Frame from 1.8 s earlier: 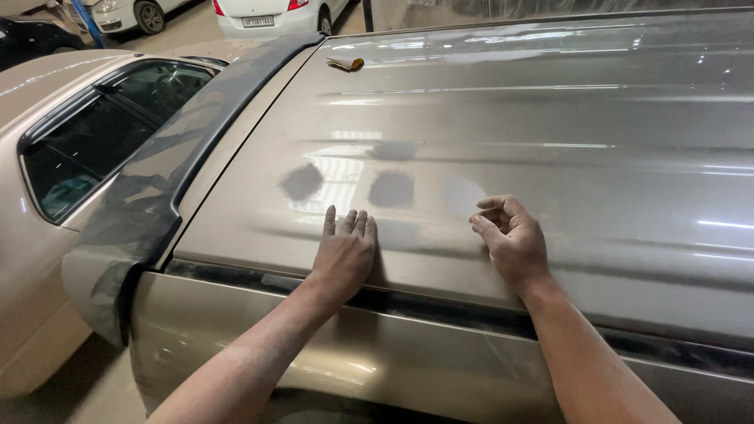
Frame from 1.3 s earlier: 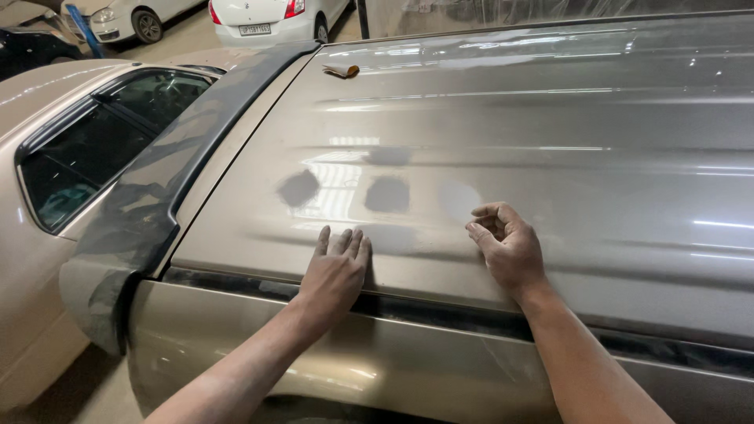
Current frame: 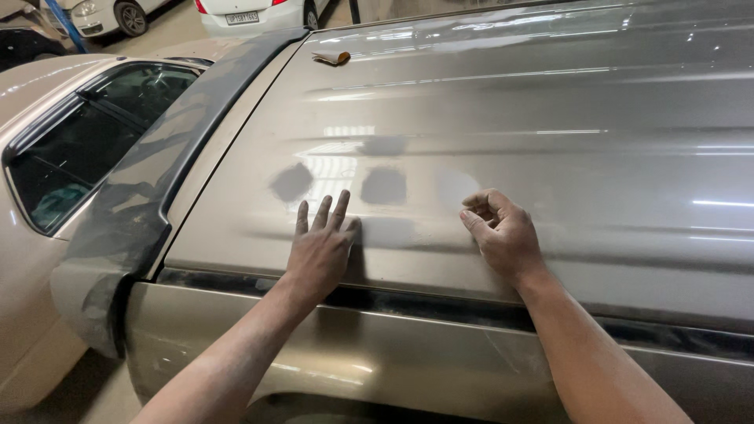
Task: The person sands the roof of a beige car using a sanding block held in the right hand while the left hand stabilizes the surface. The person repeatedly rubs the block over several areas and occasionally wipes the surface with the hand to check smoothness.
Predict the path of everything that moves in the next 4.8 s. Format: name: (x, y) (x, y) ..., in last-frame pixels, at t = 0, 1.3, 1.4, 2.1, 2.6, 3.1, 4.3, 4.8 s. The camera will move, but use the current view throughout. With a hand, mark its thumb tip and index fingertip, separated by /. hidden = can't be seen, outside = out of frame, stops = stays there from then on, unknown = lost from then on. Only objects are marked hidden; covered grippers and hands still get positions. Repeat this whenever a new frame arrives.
left hand: (339, 240)/(356, 222) (383, 244)/(396, 225) (378, 251)/(395, 227) (392, 250)/(407, 224) (345, 263)/(371, 240) (359, 251)/(376, 235) (374, 240)/(382, 219) (379, 244)/(390, 219)
right hand: (464, 214)/(464, 210) (448, 221)/(449, 214) stops

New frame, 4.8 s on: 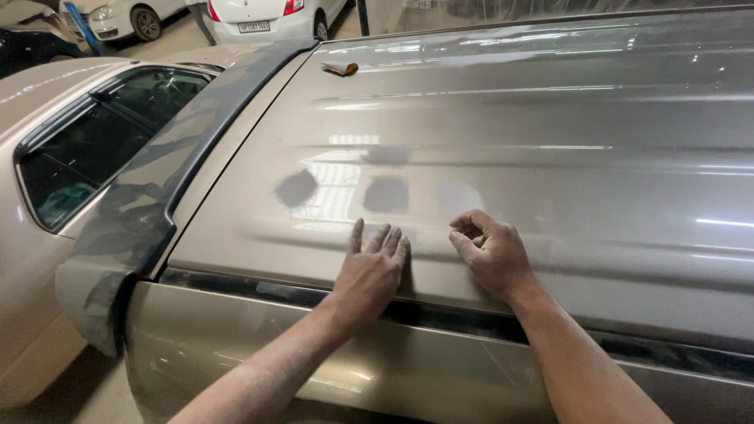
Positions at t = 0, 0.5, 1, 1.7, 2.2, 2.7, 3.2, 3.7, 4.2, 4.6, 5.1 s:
folded white and yellow sandpaper: hidden (339, 233) (368, 246) (519, 198) (541, 191) (555, 186) (568, 188) (562, 192) (574, 194) (572, 204) (576, 201)
left hand: (381, 252)/(392, 228) (368, 248)/(382, 222) (390, 253)/(404, 230) (410, 259)/(373, 218) (488, 286)/(448, 227) (415, 260)/(375, 218) (450, 275)/(423, 222) (391, 286)/(388, 229) (387, 295)/(409, 237) (354, 296)/(374, 238) (420, 299)/(452, 247)
right hand: (453, 234)/(453, 228) (451, 235)/(452, 229) (445, 235)/(447, 227) (535, 192)/(529, 189) (559, 196)/(559, 175) (569, 193)/(582, 180) (585, 194)/(593, 174) (580, 197)/(584, 173) (594, 200)/(599, 180) (595, 207)/(593, 185) (601, 200)/(600, 179)

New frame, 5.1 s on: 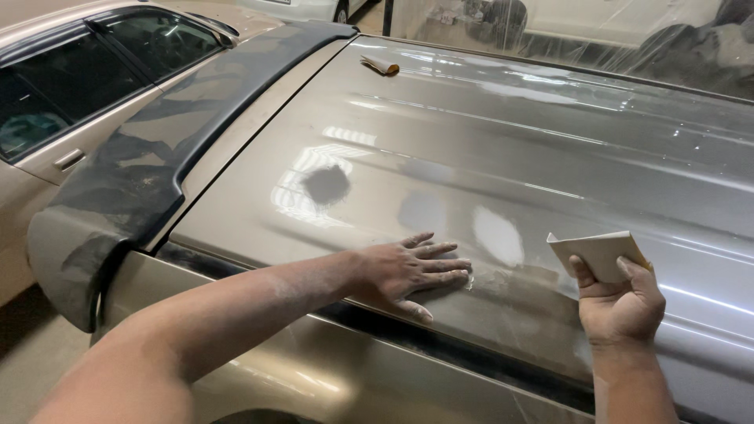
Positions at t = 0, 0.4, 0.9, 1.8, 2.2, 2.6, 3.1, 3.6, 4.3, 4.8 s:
folded white and yellow sandpaper: (597, 256) (544, 250) (460, 245) (448, 260) (425, 261) (424, 254) (443, 254) (460, 269) (445, 267) (428, 249)
left hand: (424, 322)/(462, 274) (369, 293)/(392, 242) (363, 199)/(344, 168) (366, 195)/(343, 166) (365, 197)/(341, 168) (363, 195)/(341, 169) (360, 195)/(339, 168) (360, 196)/(338, 170) (364, 195)/(342, 166) (364, 192)/(343, 164)
right hand: (625, 260)/(624, 239) (545, 255)/(534, 246) (442, 275)/(428, 259) (398, 310)/(412, 249) (366, 327)/(384, 253) (358, 320)/(382, 246) (379, 317)/(405, 244) (391, 329)/(413, 253) (383, 331)/(400, 258) (363, 318)/(381, 245)

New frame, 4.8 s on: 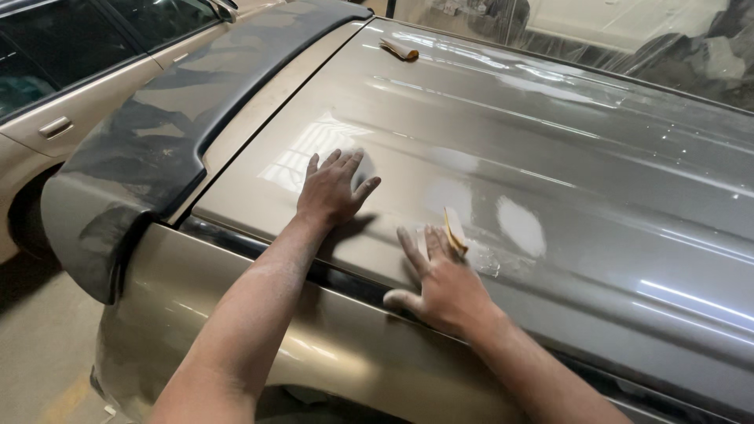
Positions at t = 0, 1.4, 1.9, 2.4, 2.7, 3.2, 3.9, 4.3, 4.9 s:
folded white and yellow sandpaper: (447, 238) (448, 256) (441, 245) (437, 227) (479, 253) (456, 252) (570, 237) (565, 231) (561, 232)
left hand: (382, 178)/(359, 148) (377, 176)/(355, 147) (376, 174)/(357, 148) (371, 171)/(355, 148) (374, 174)/(357, 148) (372, 173)/(355, 149) (411, 244)/(407, 201) (503, 318)/(483, 252) (442, 279)/(408, 222)
right hand: (379, 303)/(398, 232) (376, 309)/(396, 237) (379, 314)/(396, 239) (373, 287)/(400, 220) (403, 311)/(439, 239) (379, 313)/(417, 236) (557, 243)/(586, 221) (561, 241)/(571, 227) (557, 239)/(565, 226)

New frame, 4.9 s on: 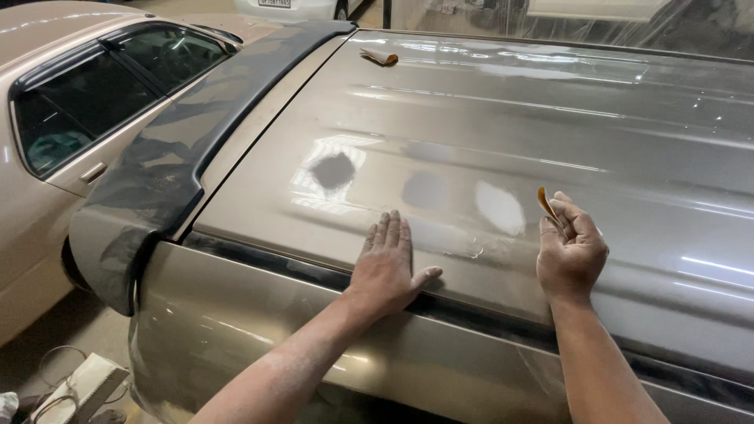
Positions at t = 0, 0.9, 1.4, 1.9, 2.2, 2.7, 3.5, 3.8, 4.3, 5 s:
left hand: (438, 269)/(401, 218) (411, 265)/(383, 215) (475, 293)/(453, 232) (375, 279)/(387, 227) (407, 289)/(428, 236) (377, 285)/(404, 234) (429, 304)/(460, 252) (380, 292)/(405, 238) (418, 311)/(444, 253) (362, 287)/(383, 230)
right hand: (547, 217)/(553, 204) (552, 218)/(554, 208) (556, 213)/(555, 210) (554, 218)/(553, 215) (554, 220)/(554, 215) (559, 223)/(559, 218) (556, 224)/(558, 215) (554, 225)/(553, 218) (545, 222)/(544, 217) (544, 224)/(543, 218)

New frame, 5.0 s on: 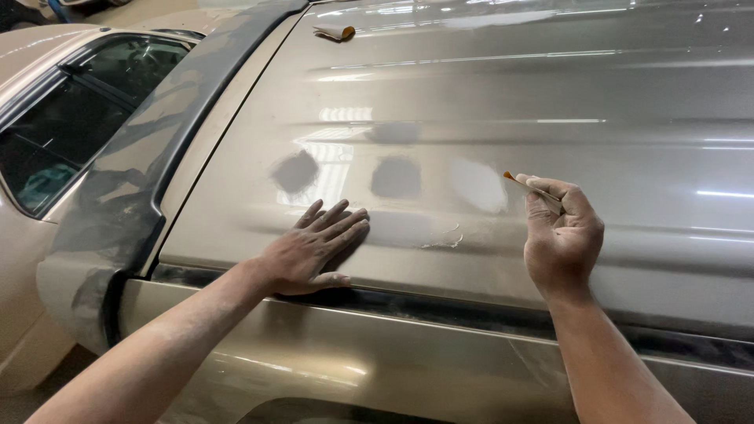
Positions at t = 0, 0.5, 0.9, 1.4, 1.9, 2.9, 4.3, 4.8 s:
folded white and yellow sandpaper: (533, 190) (543, 191) (523, 190) (451, 180) (409, 213) (421, 218) (428, 168) (425, 164)
left hand: (353, 285)/(367, 221) (425, 294)/(437, 230) (342, 249)/(336, 202) (316, 189)/(297, 171) (315, 186)/(296, 167) stops
right hand: (531, 191)/(529, 184) (540, 194)/(543, 180) (501, 207)/(506, 195) (454, 229)/(453, 221) (408, 221)/(410, 216) (417, 225)/(419, 216) (421, 210)/(404, 214) (424, 211)/(401, 212)

